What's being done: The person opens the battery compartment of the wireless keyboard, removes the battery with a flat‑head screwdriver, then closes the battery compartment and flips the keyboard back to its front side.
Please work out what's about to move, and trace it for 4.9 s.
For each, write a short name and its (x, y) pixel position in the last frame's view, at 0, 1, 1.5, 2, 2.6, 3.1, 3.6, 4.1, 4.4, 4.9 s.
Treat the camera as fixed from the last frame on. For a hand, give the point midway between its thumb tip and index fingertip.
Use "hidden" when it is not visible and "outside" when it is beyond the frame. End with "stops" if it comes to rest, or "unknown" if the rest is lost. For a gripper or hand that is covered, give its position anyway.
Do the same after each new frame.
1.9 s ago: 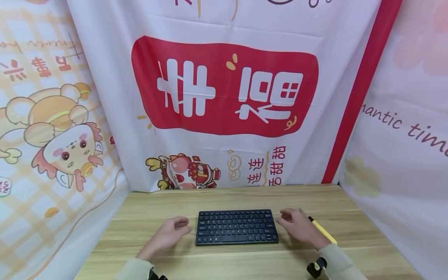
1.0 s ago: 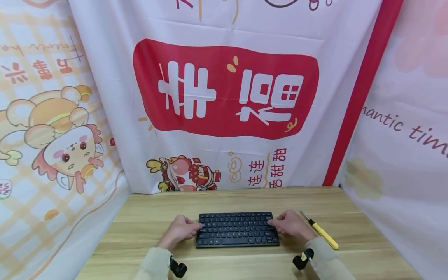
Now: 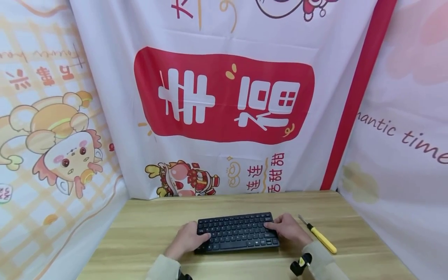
black wireless keyboard: (236, 233) (231, 226) (228, 221) (227, 187) (213, 209) (223, 213) (238, 224) (237, 234) stops
left hand: (201, 230) (249, 224) (239, 214) (224, 185) (200, 196) (190, 199) (197, 219) (198, 234) stops
right hand: (264, 226) (259, 212) (258, 201) (257, 209) (242, 226) (252, 217) (268, 217) (267, 227) (265, 230) (265, 231)

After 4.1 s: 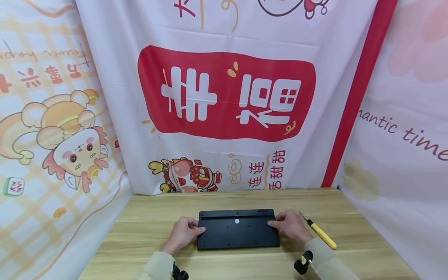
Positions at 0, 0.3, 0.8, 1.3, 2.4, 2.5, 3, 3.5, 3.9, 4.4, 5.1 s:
left hand: (200, 228) (197, 231) (197, 230) (197, 225) (202, 219) stops
right hand: (268, 223) (266, 226) (266, 227) (267, 217) (255, 215) stops

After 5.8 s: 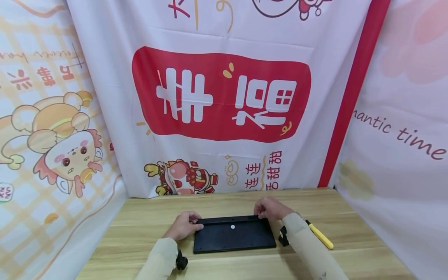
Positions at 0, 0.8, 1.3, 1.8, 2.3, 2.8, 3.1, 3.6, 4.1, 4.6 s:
yellow-handled screwdriver: (316, 233) (316, 233) (316, 233) (316, 233) (316, 233) (316, 233) (317, 232) (316, 226) (308, 214) (290, 213)
small black battery cover: (255, 217) (252, 209) stops
right hand: (255, 215) (252, 208) (252, 207) (270, 199) (296, 210) (308, 230) (307, 231) (309, 227) (301, 217) (283, 216)

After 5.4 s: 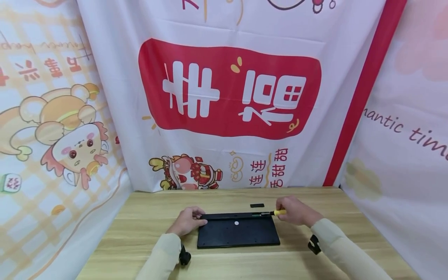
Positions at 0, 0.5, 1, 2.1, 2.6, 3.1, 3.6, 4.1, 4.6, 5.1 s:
yellow-handled screwdriver: (281, 212) (277, 208) (269, 202) (268, 203) (277, 203) (284, 209) (286, 212) (285, 214) (289, 213) (302, 216)
right hand: (273, 214) (273, 212) (267, 207) (266, 205) (272, 207) (277, 211) (278, 213) (278, 215) (282, 214) (293, 216)

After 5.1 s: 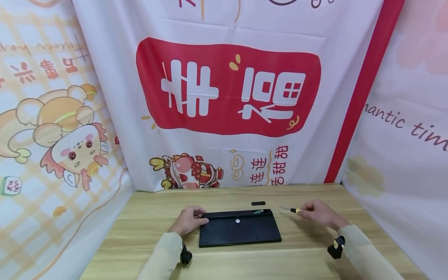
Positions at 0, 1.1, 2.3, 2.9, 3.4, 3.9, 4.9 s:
yellow-handled screwdriver: (303, 213) (323, 226) (326, 233) stops
small green battery: (258, 212) (258, 212) (258, 212) (258, 212) (258, 212) (258, 212) (242, 203)
right hand: (295, 214) (317, 230) (313, 225) (274, 210) (258, 212) (258, 214) (243, 203)

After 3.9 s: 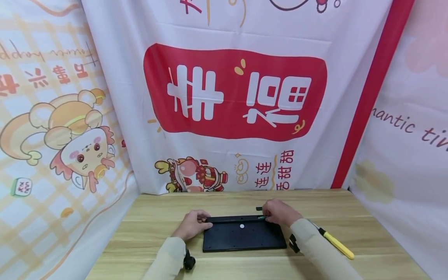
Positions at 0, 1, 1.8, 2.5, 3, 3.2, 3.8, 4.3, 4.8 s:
small green battery: (262, 217) (246, 207) stops
right hand: (262, 218) (247, 207) (244, 210) (256, 202) (261, 209) (261, 209) (261, 207) (261, 210) (261, 214)

